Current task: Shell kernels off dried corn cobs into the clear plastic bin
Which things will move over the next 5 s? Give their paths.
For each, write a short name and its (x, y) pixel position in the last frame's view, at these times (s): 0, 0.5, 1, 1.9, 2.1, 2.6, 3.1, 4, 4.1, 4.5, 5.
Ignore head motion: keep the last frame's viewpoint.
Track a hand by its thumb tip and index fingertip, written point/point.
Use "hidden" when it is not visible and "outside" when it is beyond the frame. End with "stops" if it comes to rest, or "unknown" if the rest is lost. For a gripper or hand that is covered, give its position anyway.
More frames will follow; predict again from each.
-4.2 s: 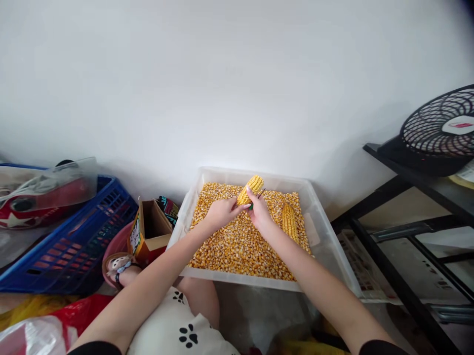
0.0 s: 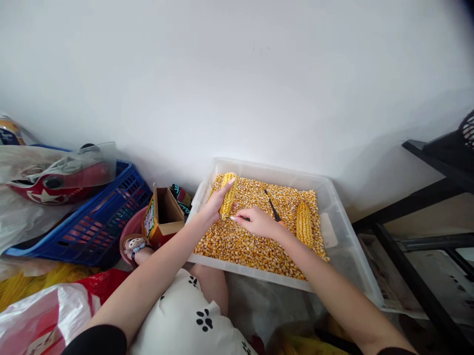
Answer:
dried yellow corn cob: (227, 195) (236, 199) (228, 193) (233, 205) (222, 199) (221, 198) (230, 205) (221, 199) stops
small dark metal shelling tool: (240, 218) (244, 218) (238, 215) (235, 233) (232, 228) (237, 220) (232, 228) (231, 221) (231, 221) (229, 231) (232, 220)
left hand: (233, 183)/(238, 188) (239, 188)/(244, 194) (231, 181)/(237, 185) (242, 191)/(238, 194) (226, 179)/(228, 182) (221, 177)/(228, 183) (237, 186)/(237, 192) (223, 178)/(226, 183) (224, 178)/(227, 183) (217, 175)/(221, 180) (221, 176)/(227, 181)
right hand: (234, 220)/(240, 229) (235, 221)/(241, 228) (235, 217)/(245, 224) (233, 240)/(239, 245) (232, 232)/(240, 238) (234, 223)/(243, 230) (231, 234)/(239, 241) (230, 224)/(238, 232) (230, 223)/(238, 231) (225, 238)/(234, 245) (228, 224)/(235, 233)

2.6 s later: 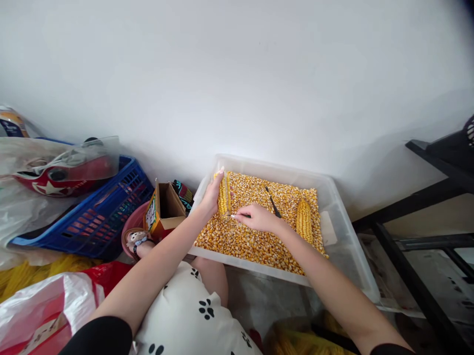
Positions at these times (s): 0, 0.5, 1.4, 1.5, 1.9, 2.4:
dried yellow corn cob: (223, 193) (232, 201) (223, 194) stops
small dark metal shelling tool: (238, 215) (233, 223) (232, 216) (232, 216) (230, 226) (234, 215)
left hand: (223, 172)/(230, 179) (239, 182)/(239, 188) (226, 174)/(228, 178) (226, 174)/(229, 179) (220, 171)/(223, 176) (223, 172)/(229, 177)
right hand: (235, 219)/(244, 226) (232, 229)/(240, 236) (231, 219)/(239, 227) (231, 218)/(239, 226) (226, 233)/(235, 240) (229, 219)/(236, 228)

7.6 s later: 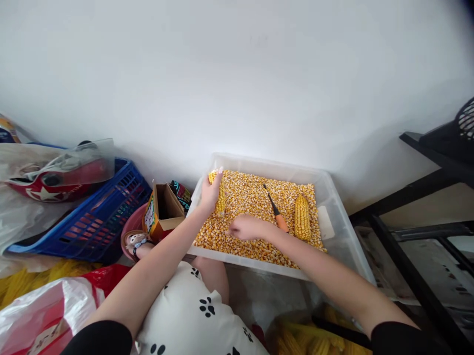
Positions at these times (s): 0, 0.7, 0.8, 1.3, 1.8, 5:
left hand: (223, 173)/(222, 175) (225, 175)/(227, 176) (226, 176)/(227, 177) (233, 180)/(229, 181) (224, 175)/(223, 175) unknown
right hand: (230, 235)/(236, 239) (231, 220)/(237, 226) (231, 220)/(236, 226) (229, 224)/(232, 229) (230, 222)/(234, 227) (232, 218)/(241, 226)

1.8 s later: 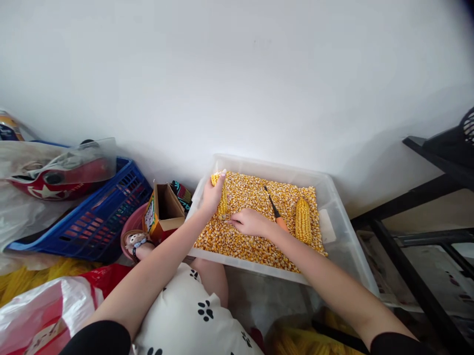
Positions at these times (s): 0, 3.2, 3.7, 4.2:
dried yellow corn cob: (221, 194) hidden hidden (231, 202)

